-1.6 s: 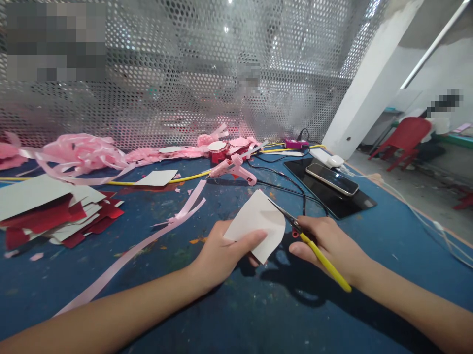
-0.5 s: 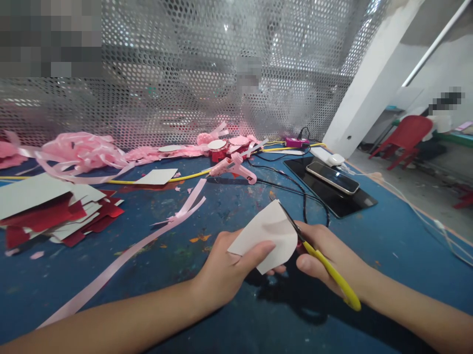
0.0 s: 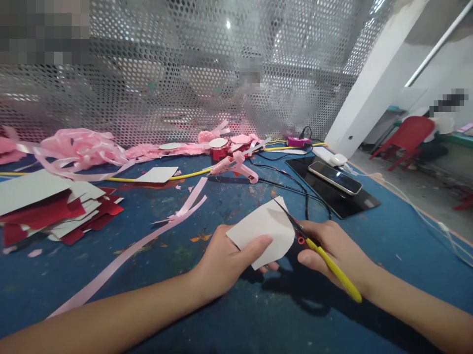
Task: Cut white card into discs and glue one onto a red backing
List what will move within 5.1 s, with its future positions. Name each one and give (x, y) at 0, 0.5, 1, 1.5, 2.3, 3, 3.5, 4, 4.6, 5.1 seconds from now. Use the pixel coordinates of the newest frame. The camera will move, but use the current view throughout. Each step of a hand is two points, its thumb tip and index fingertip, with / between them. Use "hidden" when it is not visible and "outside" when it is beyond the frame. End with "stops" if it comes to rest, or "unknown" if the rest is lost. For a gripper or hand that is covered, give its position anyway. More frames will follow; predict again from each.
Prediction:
scissors with yellow and red handles: (312, 245) (309, 237) (317, 248) (315, 243) (303, 249) (310, 256) (310, 252) (315, 259) (310, 252) (308, 246)
white card cut to a rounded disc: (263, 232) (257, 221) (271, 242) (262, 229) (243, 205) (251, 235) (249, 228) (264, 239) (260, 236) (264, 234)
left hand: (274, 239)/(279, 243) (257, 218)/(260, 233) (271, 240)/(270, 262) (265, 225)/(258, 236) (258, 213)/(257, 215) (280, 244)/(279, 251) (275, 238)/(272, 235) (291, 253)/(285, 260) (285, 247)/(280, 249) (281, 235)/(274, 250)
right hand: (293, 254)/(298, 250) (291, 246)/(312, 249) (304, 264)/(290, 252) (297, 253)/(313, 250) (286, 257)/(301, 256) (297, 278)/(296, 256) (291, 268)/(310, 257) (294, 275)/(292, 254) (290, 258)/(300, 261) (290, 257)/(290, 254)

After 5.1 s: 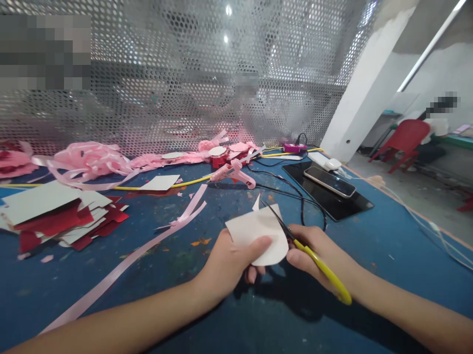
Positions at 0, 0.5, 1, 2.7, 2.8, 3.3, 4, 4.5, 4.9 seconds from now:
scissors with yellow and red handles: (300, 247) (304, 252) (305, 246) (318, 285) (319, 286) (315, 265) (318, 271) (318, 278) (318, 284)
white card cut to a rounded disc: (259, 236) (264, 246) (253, 232) (268, 263) (268, 265) (263, 255) (269, 270) (258, 281) (257, 291)
left hand: (273, 236)/(268, 251) (279, 249)/(276, 248) (262, 234)/(257, 240) (282, 258)/(284, 272) (282, 260)/(285, 273) (284, 257)/(281, 273) (287, 272)/(282, 307) (280, 285)/(266, 317) (280, 295)/(267, 332)
right hand: (282, 256)/(285, 255) (286, 265)/(295, 257) (286, 254)/(305, 252) (303, 314)/(283, 282) (307, 318)/(282, 294) (301, 286)/(304, 279) (306, 299)/(306, 279) (304, 312)/(310, 281) (311, 326)/(309, 289)

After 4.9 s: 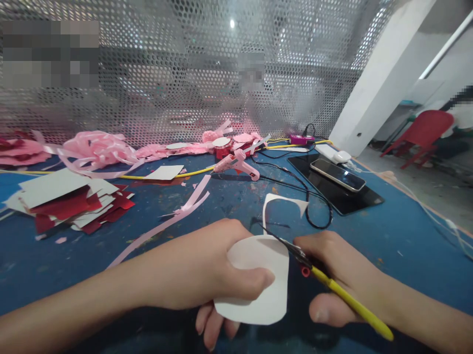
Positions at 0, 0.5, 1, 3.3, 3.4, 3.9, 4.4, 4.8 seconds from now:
scissors with yellow and red handles: (319, 275) (318, 283) (314, 280) (323, 223) (324, 223) (329, 198) (317, 218) (331, 248)
white card cut to a rounded disc: (254, 279) (250, 292) (245, 286) (219, 211) stops
white card with red printed face: hidden hidden hidden (196, 166) (219, 187) (250, 215) (245, 203) (255, 215)
left hand: (279, 284)/(264, 319) (269, 302)/(252, 313) (256, 292)/(234, 322) (186, 160)/(195, 158) (210, 179)/(217, 171) (230, 225)/(250, 225) (246, 212)/(229, 171) (268, 220)/(268, 230)
right hand: (310, 316)/(310, 280) (308, 329)/(307, 285) (296, 305)/(310, 288) unknown

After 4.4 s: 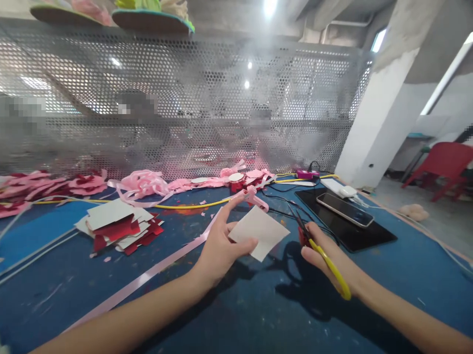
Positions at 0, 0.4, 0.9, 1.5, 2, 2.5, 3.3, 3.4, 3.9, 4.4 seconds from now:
scissors with yellow and red handles: (315, 247) (320, 269) (327, 275) (329, 274) (334, 273) (338, 280) (336, 280) (334, 283) (333, 289) (340, 280)
white card with red printed face: (259, 232) (267, 242) (279, 254) (279, 255) (275, 256) (285, 265) (278, 271) (285, 283) (281, 286) (281, 253)
left hand: (260, 240)/(246, 205) (277, 247)/(278, 257) (284, 260)/(280, 298) (285, 262)/(280, 283) (283, 263)/(281, 277) (293, 271)/(292, 293) (287, 278)/(277, 317) (292, 283)/(282, 326) (289, 293)/(274, 329) (276, 251)/(279, 247)
right hand: (297, 248)/(304, 245) (297, 270)/(303, 259) (305, 277)/(304, 263) (302, 283)/(319, 262) (309, 284)/(329, 269) (323, 294)/(311, 269) (308, 291)/(333, 278) (310, 302)/(322, 279) (310, 313)/(316, 290) (308, 277)/(323, 284)

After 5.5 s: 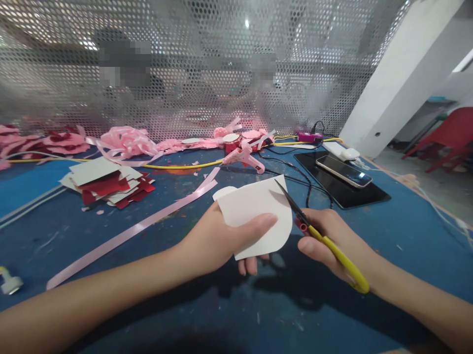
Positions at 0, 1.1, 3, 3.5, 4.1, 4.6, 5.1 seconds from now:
scissors with yellow and red handles: (315, 233) (315, 240) (312, 238) (323, 237) (320, 239) (326, 239) (308, 258)
white card with red printed face: (256, 216) (258, 234) (259, 213) (271, 224) (271, 228) (265, 228) (265, 221)
left hand: (283, 220)/(276, 231) (282, 241)/(272, 270) (273, 220)/(268, 251) (284, 230)/(264, 257) (281, 223)/(275, 243) (275, 224)/(265, 241) unknown
right hand: (294, 242)/(300, 243) (293, 256)/(303, 249) (291, 247)/(285, 238) (303, 249)/(307, 247) (291, 252)/(291, 235) (305, 253)/(313, 246) (287, 292)/(301, 249)

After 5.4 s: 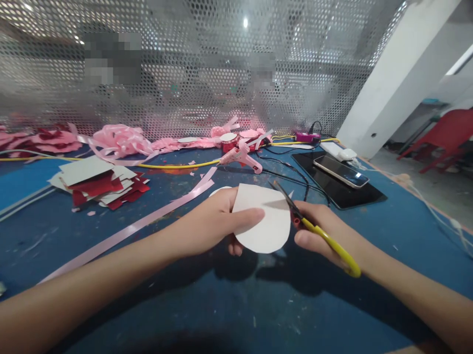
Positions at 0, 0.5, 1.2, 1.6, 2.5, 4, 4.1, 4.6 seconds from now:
scissors with yellow and red handles: (309, 226) (311, 227) (313, 228) (311, 233) (312, 240) (310, 257) stops
white card with red printed face: (262, 218) (260, 212) (263, 214) (257, 204) (256, 214) (260, 253) (260, 252) (255, 259)
left hand: (272, 216)/(270, 221) (270, 212)/(266, 213) (274, 211)/(270, 206) (274, 223)/(280, 215) (280, 226)/(276, 256) (281, 266)/(271, 325) (280, 265)/(279, 313) (274, 280)/(240, 321)
right hand: (294, 232)/(295, 230) (287, 240)/(302, 228) (289, 234)/(307, 232) (282, 239)/(302, 235) (284, 245)/(297, 245) (283, 288)/(286, 256) (285, 281)/(287, 257) (288, 286)/(291, 264)

